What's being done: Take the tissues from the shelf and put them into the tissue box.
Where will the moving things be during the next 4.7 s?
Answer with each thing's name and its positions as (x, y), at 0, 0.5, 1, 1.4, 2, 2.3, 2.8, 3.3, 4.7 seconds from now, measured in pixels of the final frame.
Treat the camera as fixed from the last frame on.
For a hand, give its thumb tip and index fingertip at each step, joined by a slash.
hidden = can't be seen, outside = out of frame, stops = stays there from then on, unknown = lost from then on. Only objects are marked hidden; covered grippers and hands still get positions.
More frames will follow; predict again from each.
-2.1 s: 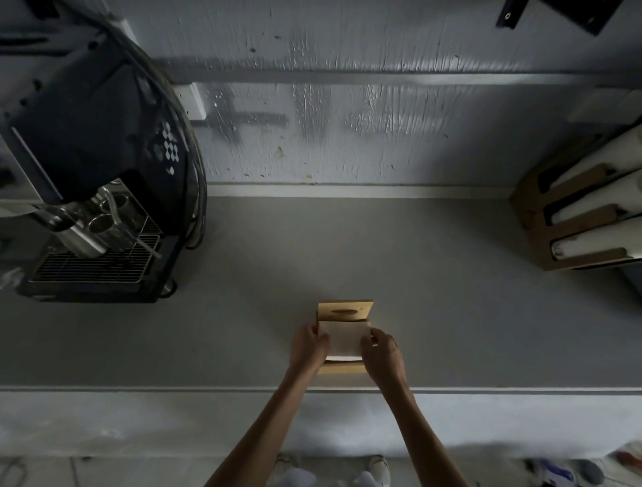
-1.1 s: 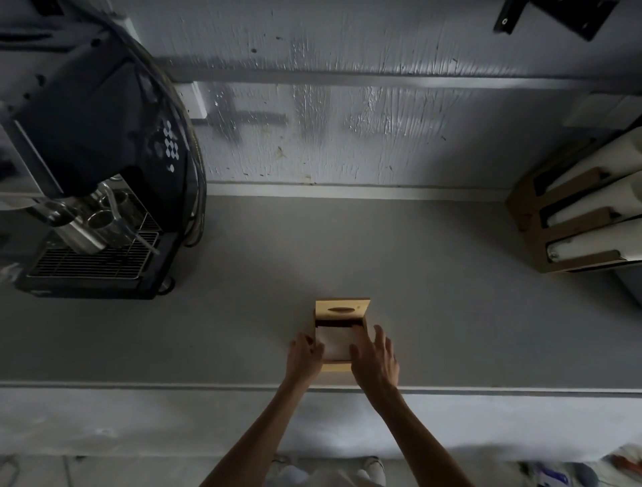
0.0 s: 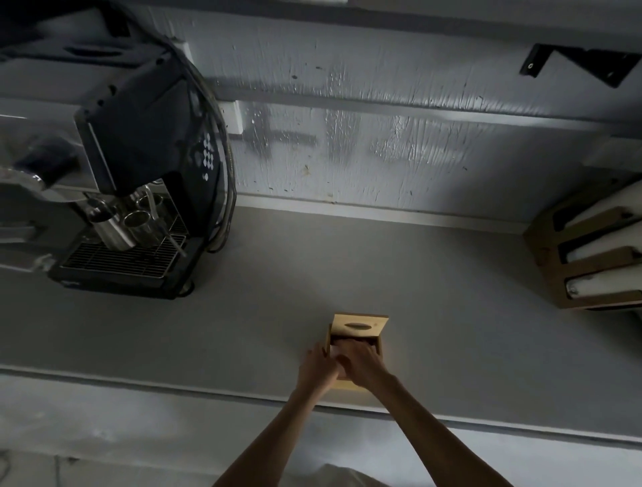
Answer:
left hand: (334, 354)/(330, 356) (332, 364)/(334, 362) (329, 363)/(334, 361) (334, 354)/(329, 345) (336, 350)/(329, 346) (339, 348)/(328, 346) (335, 350)/(328, 351) (338, 373)/(339, 368) (338, 375)/(341, 367)
right hand: (338, 356)/(332, 349) (335, 346)/(334, 345) (354, 360)/(346, 347) (360, 377)/(359, 360) (357, 380)/(380, 352) (356, 377)/(378, 348) (364, 364)/(363, 346) (338, 357)/(336, 346) (363, 361)/(355, 341)

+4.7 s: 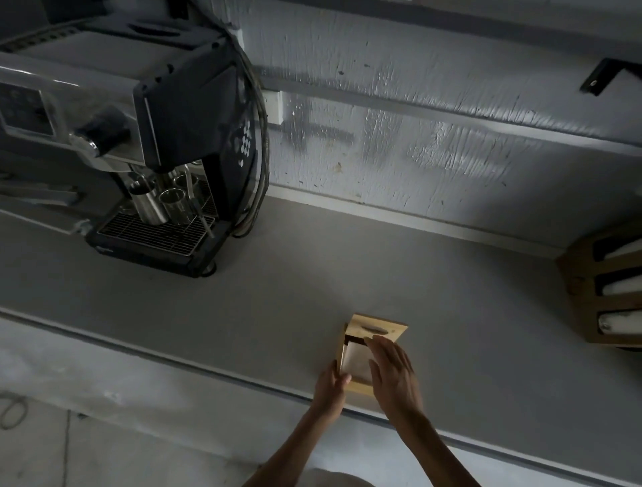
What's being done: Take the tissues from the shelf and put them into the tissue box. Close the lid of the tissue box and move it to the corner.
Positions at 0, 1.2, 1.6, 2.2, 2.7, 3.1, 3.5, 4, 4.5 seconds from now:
stack of white tissues: (361, 362) (358, 363) (361, 363) (365, 364) (369, 360) (369, 360) (369, 360) (369, 360) (370, 352)
left hand: (348, 375)/(351, 368) (350, 375)/(351, 367) (356, 361)/(350, 366) (347, 346)/(342, 343) (343, 338)/(343, 335) (343, 308)/(340, 332) (357, 347)/(358, 343) (351, 355)/(355, 343) (353, 370)/(364, 357)
right hand: (374, 365)/(369, 344) (355, 358)/(347, 346) (365, 375)/(360, 360) (375, 381)/(390, 355) (412, 366)/(397, 360) (415, 332)/(382, 358) (387, 352)/(383, 352) (389, 363)/(391, 355) (388, 369)/(378, 366)

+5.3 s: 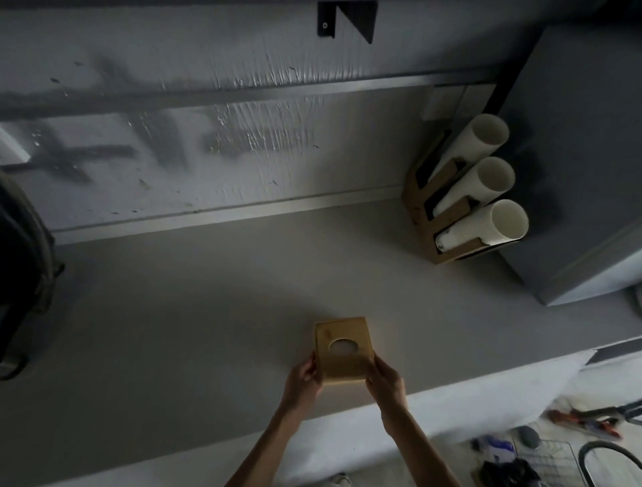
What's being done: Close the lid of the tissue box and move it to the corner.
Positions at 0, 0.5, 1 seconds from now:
stack of white tissues: (344, 347) (330, 242) (318, 204)
wooden tissue box with hinged lid: (344, 350) (331, 246) (320, 208)
left hand: (328, 371)/(332, 356) (313, 260)/(319, 249) (306, 220)/(313, 210)
right hand: (363, 357)/(358, 352) (346, 248)/(345, 246) (336, 214)/(333, 210)

